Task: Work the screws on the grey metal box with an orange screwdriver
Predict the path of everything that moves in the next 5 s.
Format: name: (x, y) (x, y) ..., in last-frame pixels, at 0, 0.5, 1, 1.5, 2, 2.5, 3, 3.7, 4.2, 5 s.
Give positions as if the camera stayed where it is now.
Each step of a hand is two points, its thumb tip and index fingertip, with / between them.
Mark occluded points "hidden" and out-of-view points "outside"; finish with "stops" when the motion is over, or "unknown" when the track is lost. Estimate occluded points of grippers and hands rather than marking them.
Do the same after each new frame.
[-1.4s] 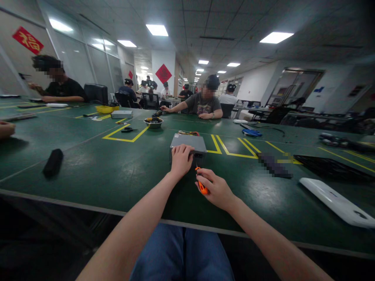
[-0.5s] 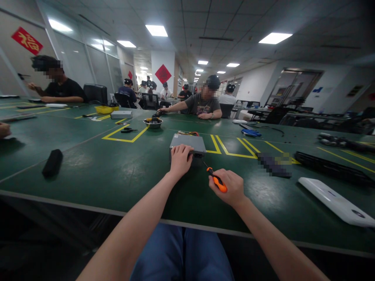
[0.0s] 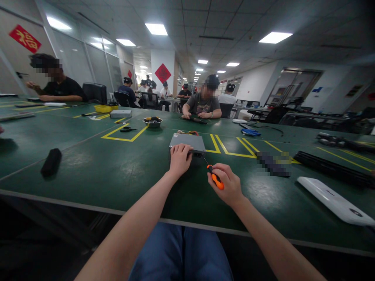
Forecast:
orange and black screwdriver: (214, 176) (209, 177) (209, 178) (208, 176) (207, 171) (209, 176) (209, 175) (208, 175) (208, 176) (211, 177)
right hand: (205, 175)/(206, 172) (199, 185)/(201, 174) (197, 191)/(196, 177) (201, 187)/(199, 172) (201, 186)/(195, 176) (201, 186)/(203, 181) (202, 187)/(204, 178) (204, 188)/(199, 179) (202, 190)/(198, 180) (205, 187)/(204, 179)

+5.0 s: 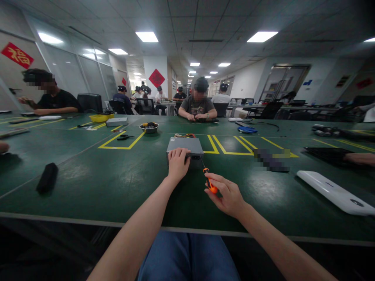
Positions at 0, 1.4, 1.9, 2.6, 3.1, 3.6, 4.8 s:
right hand: (204, 191)/(203, 182) (204, 187)/(204, 183) (205, 188)/(206, 180) (204, 188)/(199, 182) (204, 186)/(201, 182) (208, 182)/(208, 180) (203, 172)/(204, 179)

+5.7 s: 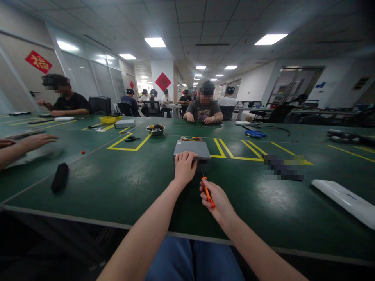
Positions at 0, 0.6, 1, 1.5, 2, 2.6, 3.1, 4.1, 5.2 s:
right hand: (197, 178)/(200, 184) (196, 179)/(195, 182) (195, 179)/(195, 182) (197, 179)/(195, 180) (196, 179)/(191, 179) (195, 176)/(196, 179) (195, 177)/(196, 179) (196, 177)/(190, 179) (197, 178)/(197, 180)

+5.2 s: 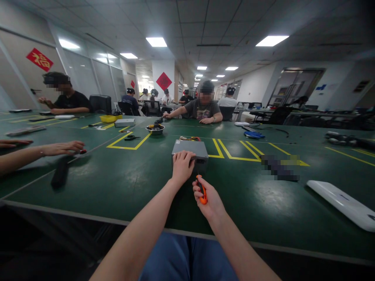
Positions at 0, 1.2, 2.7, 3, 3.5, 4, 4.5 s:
orange and black screwdriver: (202, 188) (201, 188) (212, 190) stops
right hand: (193, 177)/(193, 178) (193, 177)/(192, 179) (205, 177)/(204, 182) stops

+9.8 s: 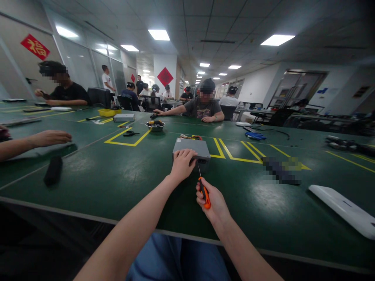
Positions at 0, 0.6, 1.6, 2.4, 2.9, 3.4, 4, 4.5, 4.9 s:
right hand: (195, 177)/(196, 182) (194, 177)/(193, 179) (194, 179)/(190, 179) (194, 179)/(190, 179) (194, 179)/(189, 179) (194, 178)/(194, 179) (194, 179)/(189, 177) stops

